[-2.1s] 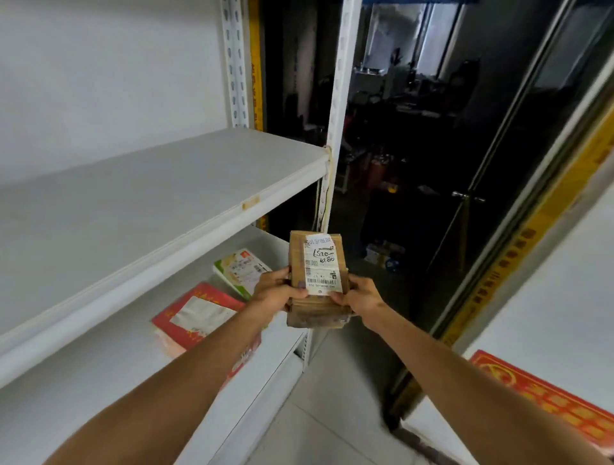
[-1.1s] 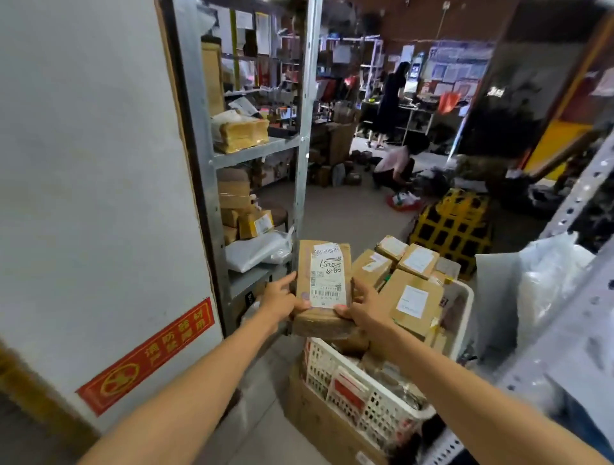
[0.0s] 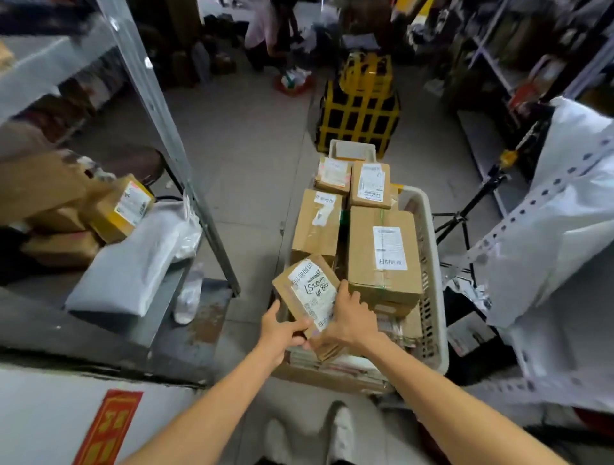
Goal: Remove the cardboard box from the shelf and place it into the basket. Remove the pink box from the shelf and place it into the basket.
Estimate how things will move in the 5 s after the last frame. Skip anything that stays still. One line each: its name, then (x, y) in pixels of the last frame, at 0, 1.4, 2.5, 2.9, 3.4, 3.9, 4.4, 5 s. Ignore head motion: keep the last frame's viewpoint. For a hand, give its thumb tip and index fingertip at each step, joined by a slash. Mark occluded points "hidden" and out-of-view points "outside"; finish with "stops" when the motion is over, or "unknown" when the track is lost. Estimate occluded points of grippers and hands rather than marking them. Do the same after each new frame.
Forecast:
brown cardboard box with handwritten label: (312, 302) (329, 323) (333, 334) stops
left hand: (313, 325)/(283, 297) (312, 344)/(324, 292) (303, 307)/(287, 284) outside unknown
right hand: (304, 342)/(345, 278) (351, 350)/(338, 295) (336, 297)/(308, 268) outside unknown

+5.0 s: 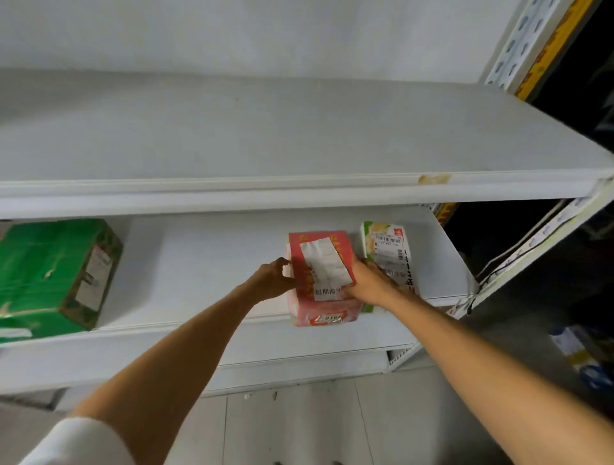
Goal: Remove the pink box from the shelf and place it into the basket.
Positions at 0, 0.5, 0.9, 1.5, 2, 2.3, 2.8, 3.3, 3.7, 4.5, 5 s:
pink box: (322, 276) (310, 274) (306, 275) (306, 275) (305, 275) (290, 285) (286, 296) (390, 437) hidden hidden hidden
left hand: (304, 282)/(287, 264) (284, 281)/(278, 263) (284, 279)/(275, 259) (292, 289)/(276, 265) (284, 291)/(275, 258) (266, 295)/(271, 261) (265, 305)/(273, 265) (356, 439)/(392, 379) outside unknown
right hand: (337, 297)/(343, 261) (316, 295)/(331, 258) (315, 291)/(326, 262) (313, 292)/(320, 259) (314, 285)/(332, 255) (292, 300)/(312, 273) (288, 312)/(309, 287) (390, 459)/(425, 444) unknown

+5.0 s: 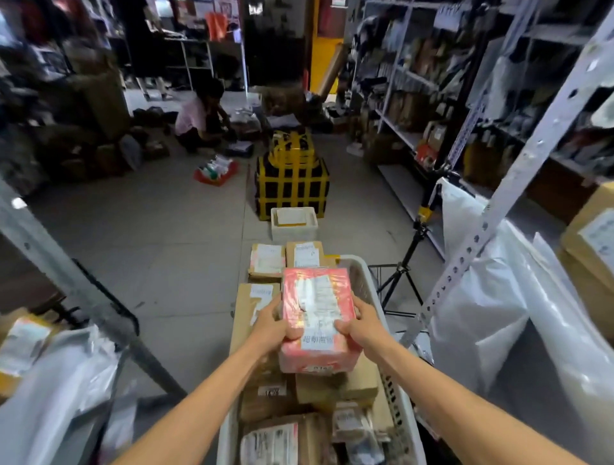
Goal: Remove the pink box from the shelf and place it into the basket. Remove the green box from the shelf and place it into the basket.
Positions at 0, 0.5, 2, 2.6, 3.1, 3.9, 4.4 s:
left hand: (303, 336)/(296, 293) (305, 334)/(293, 296) (276, 343)/(272, 311) outside unknown
right hand: (335, 326)/(336, 297) (336, 327)/(337, 301) (311, 359)/(315, 309) outside unknown

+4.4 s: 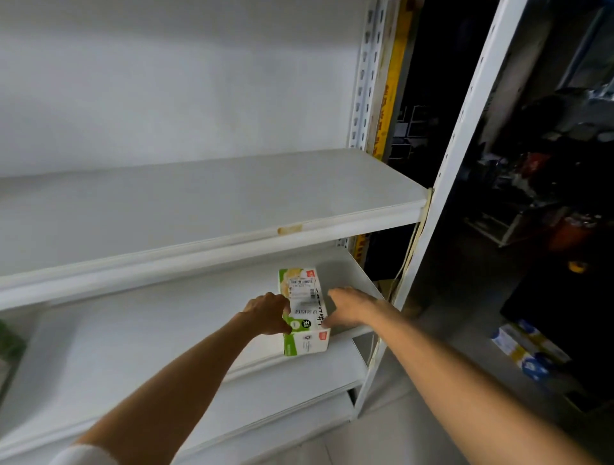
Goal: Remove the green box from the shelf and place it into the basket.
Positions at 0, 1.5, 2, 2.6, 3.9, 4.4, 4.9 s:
green and white box: (303, 311) (302, 307) (305, 312) (305, 372) hidden hidden hidden
left hand: (295, 326)/(292, 308) (295, 308)/(282, 290) (290, 319)/(282, 300) (272, 380)/(288, 360) unknown
right hand: (322, 325)/(327, 302) (312, 315)/(316, 291) (305, 324)/(312, 302) (290, 399)/(326, 378) unknown

